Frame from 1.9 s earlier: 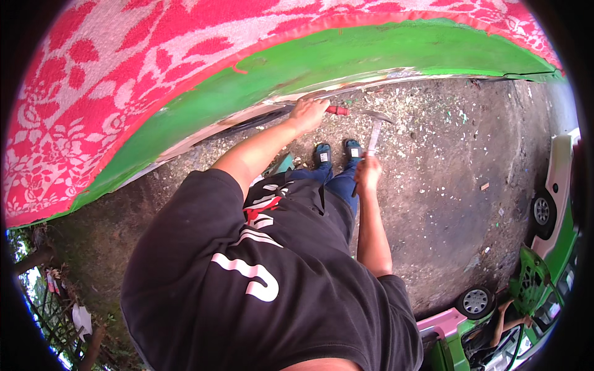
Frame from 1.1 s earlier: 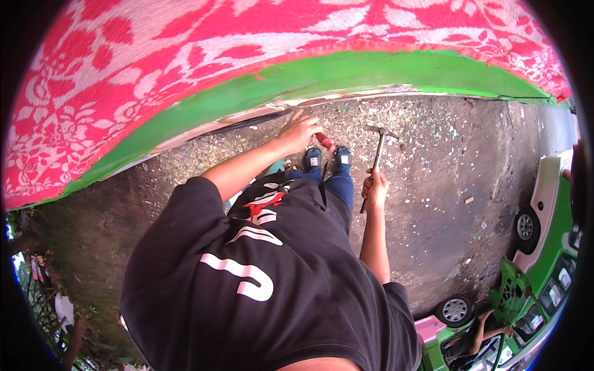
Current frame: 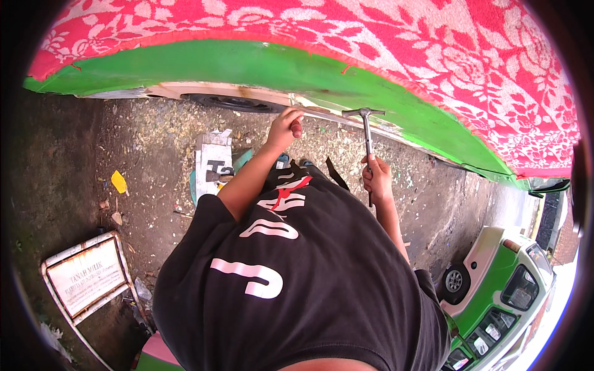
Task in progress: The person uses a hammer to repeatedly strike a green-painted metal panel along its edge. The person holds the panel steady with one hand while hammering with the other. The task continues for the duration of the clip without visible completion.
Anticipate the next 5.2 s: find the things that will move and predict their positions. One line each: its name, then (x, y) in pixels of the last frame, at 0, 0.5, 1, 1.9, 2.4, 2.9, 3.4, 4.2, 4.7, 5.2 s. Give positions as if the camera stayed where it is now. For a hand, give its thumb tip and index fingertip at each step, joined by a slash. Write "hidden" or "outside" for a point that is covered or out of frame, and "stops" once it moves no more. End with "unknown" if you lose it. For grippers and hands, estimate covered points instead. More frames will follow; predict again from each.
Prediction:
metal hammer: (368, 141) (363, 142) (354, 133) (359, 140) (359, 148) (362, 145) (356, 134) (351, 132) (319, 119) (356, 123)
red-handled chisel tool: (296, 126) (293, 127) (296, 114) (280, 116) (281, 124) (289, 121) (280, 113) (289, 120) (290, 125) (291, 130)
left hand: (299, 123)/(303, 113) (295, 125)/(302, 115) (296, 114)/(301, 109) (287, 116)/(291, 113) (288, 118)/(292, 115) (289, 122)/(297, 116) (285, 114)/(289, 114) (291, 121)/(293, 119) (296, 104)/(297, 107) (291, 131)/(295, 128)
right hand: (372, 155)/(363, 163) (367, 156)/(358, 165) (359, 153)/(354, 160) (355, 158)/(357, 157) (358, 169)/(361, 166) (365, 166)/(365, 163) (364, 152)/(364, 150) (361, 153)/(360, 150) (338, 142)/(336, 126) (361, 146)/(363, 135)

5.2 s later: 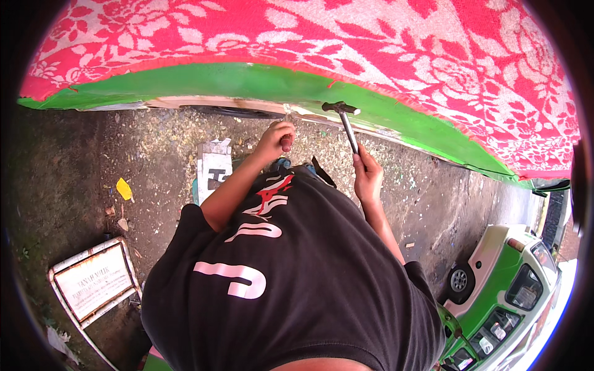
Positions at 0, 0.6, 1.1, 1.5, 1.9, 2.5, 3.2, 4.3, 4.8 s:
metal hammer: (350, 133) (343, 138) (343, 144) (345, 140) (336, 146) (315, 154) (343, 158) (371, 156) (367, 147)
red-handled chisel tool: (287, 140) (300, 132) (282, 128) (289, 136) (286, 141) (286, 135) (289, 130) (295, 144) (297, 137)
left hand: (287, 141)/(291, 138) (297, 131)/(300, 128) (284, 130)/(285, 128) (290, 136)/(291, 132) (286, 141)/(289, 134) (289, 133)/(288, 130) (291, 130)/(290, 126) (293, 141)/(299, 137) (295, 136)/(302, 128)
right hand: (355, 156)/(358, 144) (351, 160)/(353, 147) (350, 166)/(352, 150) (353, 162)/(356, 146) (347, 169)/(347, 153) (337, 171)/(330, 158) (355, 173)/(355, 161) (367, 178)/(368, 169) (366, 168)/(366, 159)

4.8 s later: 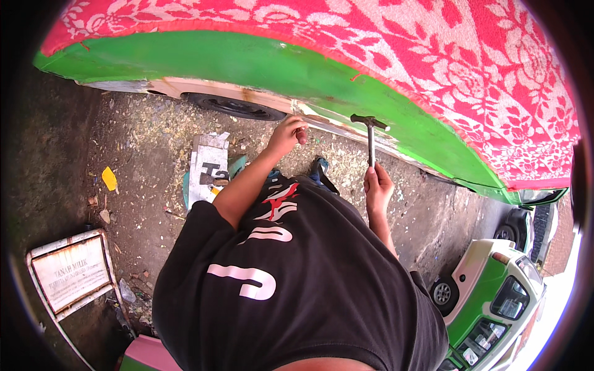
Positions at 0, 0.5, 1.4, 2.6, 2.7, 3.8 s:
metal hammer: (371, 147) (370, 144) (361, 141) (347, 144) (347, 147) (326, 137)
red-handled chisel tool: (301, 134) (299, 130) (293, 120) (301, 122) (301, 122) (301, 116)
left hand: (299, 133)/(307, 126) (298, 129)/(305, 122) (295, 122)/(298, 118) (300, 122)/(304, 116) (300, 123)/(304, 116) (302, 115)/(306, 111)
right hand: (370, 168)/(369, 160) (370, 166)/(369, 159) (362, 164)/(362, 158) (352, 166)/(355, 156) (351, 167)/(355, 156) (339, 156)/(341, 145)

